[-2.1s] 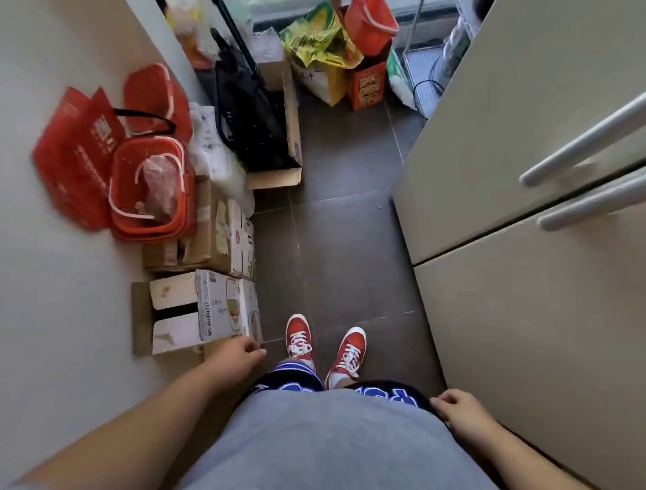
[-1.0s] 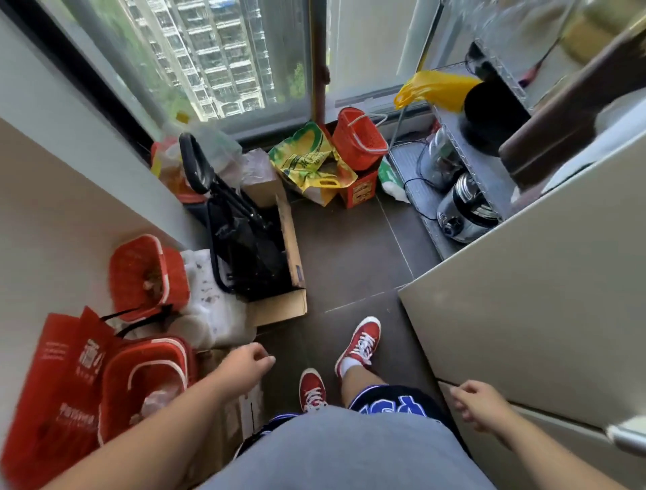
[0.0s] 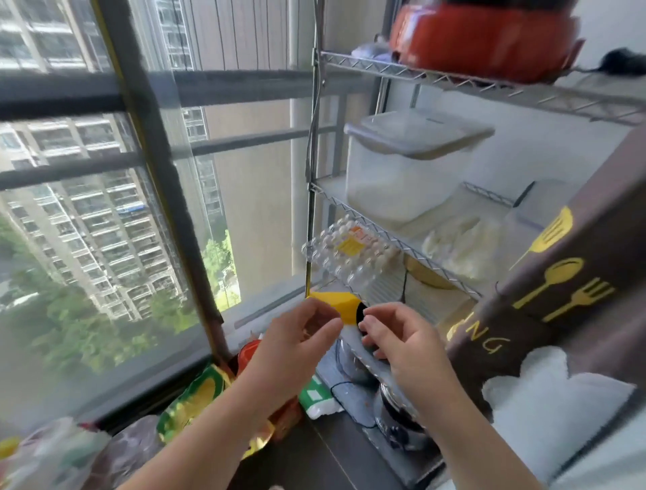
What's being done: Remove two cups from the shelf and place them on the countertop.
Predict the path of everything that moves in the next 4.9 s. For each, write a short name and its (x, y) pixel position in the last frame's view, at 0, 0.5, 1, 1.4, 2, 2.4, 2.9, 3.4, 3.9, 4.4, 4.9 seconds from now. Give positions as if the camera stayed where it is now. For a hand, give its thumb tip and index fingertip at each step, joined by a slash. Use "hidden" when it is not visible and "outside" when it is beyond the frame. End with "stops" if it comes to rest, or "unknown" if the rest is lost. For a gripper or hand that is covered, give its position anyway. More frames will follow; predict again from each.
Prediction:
white cartoon-print cup: hidden outside outside outside outside outside outside (394, 242) outside hidden hidden
white cartoon-print cup: hidden outside outside outside outside outside outside (451, 287) outside hidden hidden
left hand: (340, 324)/(341, 324) (382, 90)/(379, 81) outside outside outside outside outside (388, 241)/(423, 235) outside unknown
right hand: (366, 320)/(363, 317) (415, 73)/(424, 63) outside outside outside outside outside (419, 280)/(467, 271) outside unknown

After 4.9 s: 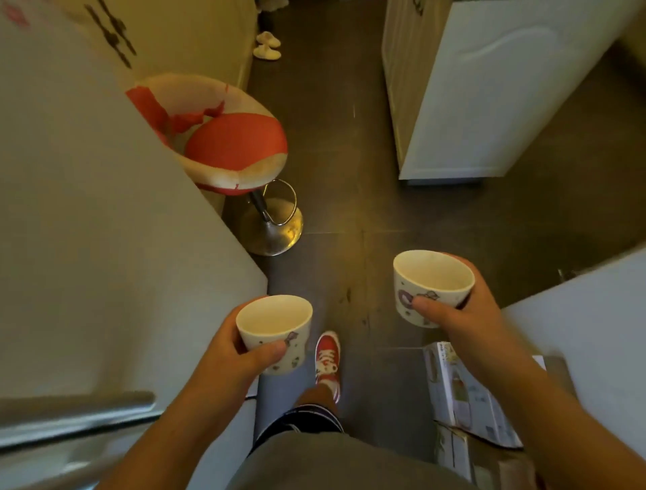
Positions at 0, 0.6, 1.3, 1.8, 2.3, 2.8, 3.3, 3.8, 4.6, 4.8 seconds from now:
white cartoon-print cup: (276, 331) (400, 128) (511, 56) (573, 29) outside outside outside outside outside outside
white cartoon-print cup: (431, 286) (523, 141) (611, 89) outside outside outside outside outside outside outside
left hand: (282, 346)/(269, 303) (412, 111)/(407, 96) (534, 27)/(524, 28) outside/(591, 7) outside outside outside outside outside outside
right hand: (416, 309)/(432, 252) (505, 128)/(536, 114) (592, 76)/(633, 65) outside outside outside outside outside outside outside

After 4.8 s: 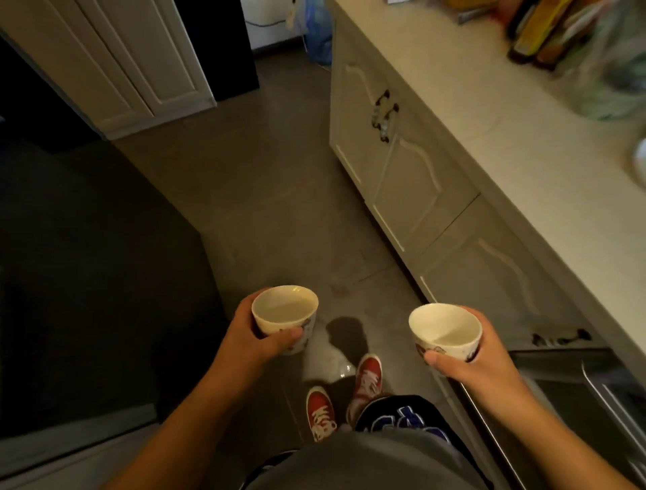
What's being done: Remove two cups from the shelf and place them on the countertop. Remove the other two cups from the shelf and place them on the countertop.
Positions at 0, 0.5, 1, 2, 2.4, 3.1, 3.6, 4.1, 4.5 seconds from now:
white cartoon-print cup: (286, 316) (331, 152) (338, 81) (502, 44) (508, 46) (502, 57) (502, 57) (502, 57) hidden
white cartoon-print cup: (445, 334) (447, 195) (428, 90) (541, 82) (540, 85) (535, 89) (535, 89) (535, 89) hidden
left hand: (300, 335)/(275, 287) (343, 158)/(325, 136) (348, 87)/(337, 69) (504, 59)/(509, 25) (507, 67)/(517, 26) (496, 71)/(495, 38) (413, 94)/(426, 86) (356, 162)/(354, 158) (367, 273)/(366, 269)
right hand: (424, 360)/(444, 308) (433, 197)/(451, 169) (412, 85)/(434, 63) (525, 60)/(570, 65) (523, 68)/(571, 64) (516, 69)/(569, 74) (448, 101)/(479, 118) (364, 228)/(364, 237) (265, 358)/(256, 357)

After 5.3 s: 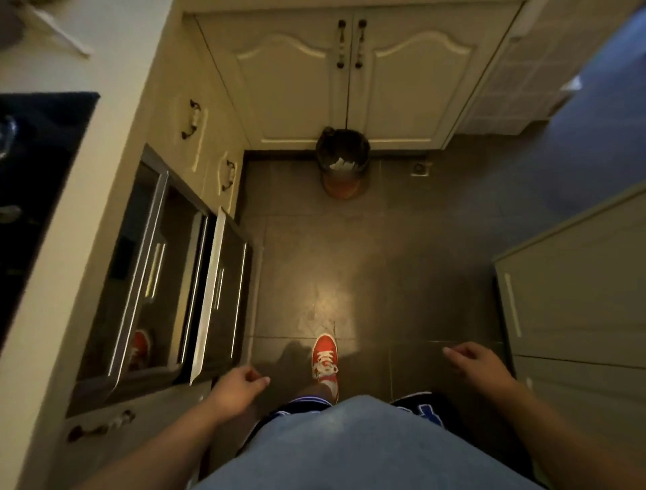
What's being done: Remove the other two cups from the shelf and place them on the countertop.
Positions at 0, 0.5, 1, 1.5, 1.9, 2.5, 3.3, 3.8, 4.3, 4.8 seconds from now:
left hand: (269, 381)/(264, 383) (412, 210)/(406, 216) (425, 148)/(416, 154) (487, 56)/(478, 62) (605, 36)/(591, 41) (639, 18)/(629, 21) outside outside outside outside
right hand: (444, 352)/(446, 354) (522, 330)/(523, 341) (559, 189)/(558, 196) (587, 146)/(584, 153) (621, 147)/(621, 150) outside outside outside outside outside

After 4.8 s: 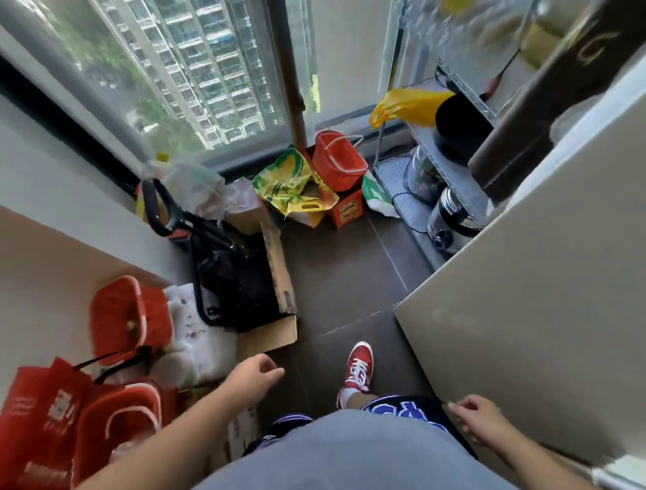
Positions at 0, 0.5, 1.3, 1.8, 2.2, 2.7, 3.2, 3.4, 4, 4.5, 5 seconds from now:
small white mug with handle: hidden hidden hidden hidden hidden hidden hidden hidden hidden outside (477, 4)
large yellow mug: hidden hidden hidden hidden hidden hidden hidden hidden hidden outside (498, 35)
left hand: (283, 369)/(277, 372) (303, 224)/(302, 229) outside unknown
right hand: (448, 410)/(458, 421) (390, 199)/(393, 203) outside unknown

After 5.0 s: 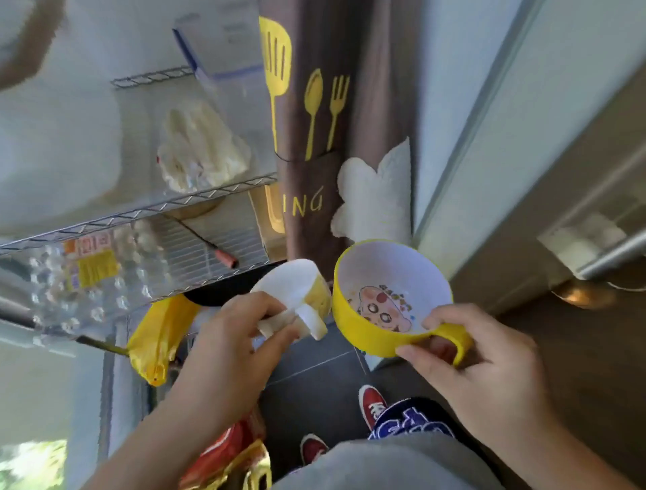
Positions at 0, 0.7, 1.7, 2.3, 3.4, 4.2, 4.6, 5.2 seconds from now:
small white mug with handle: (293, 296) outside outside outside hidden hidden hidden hidden
large yellow mug: (392, 298) outside outside outside hidden hidden hidden hidden
left hand: (305, 324)/(288, 324) outside outside outside unknown
right hand: (400, 354)/(420, 327) outside outside outside unknown

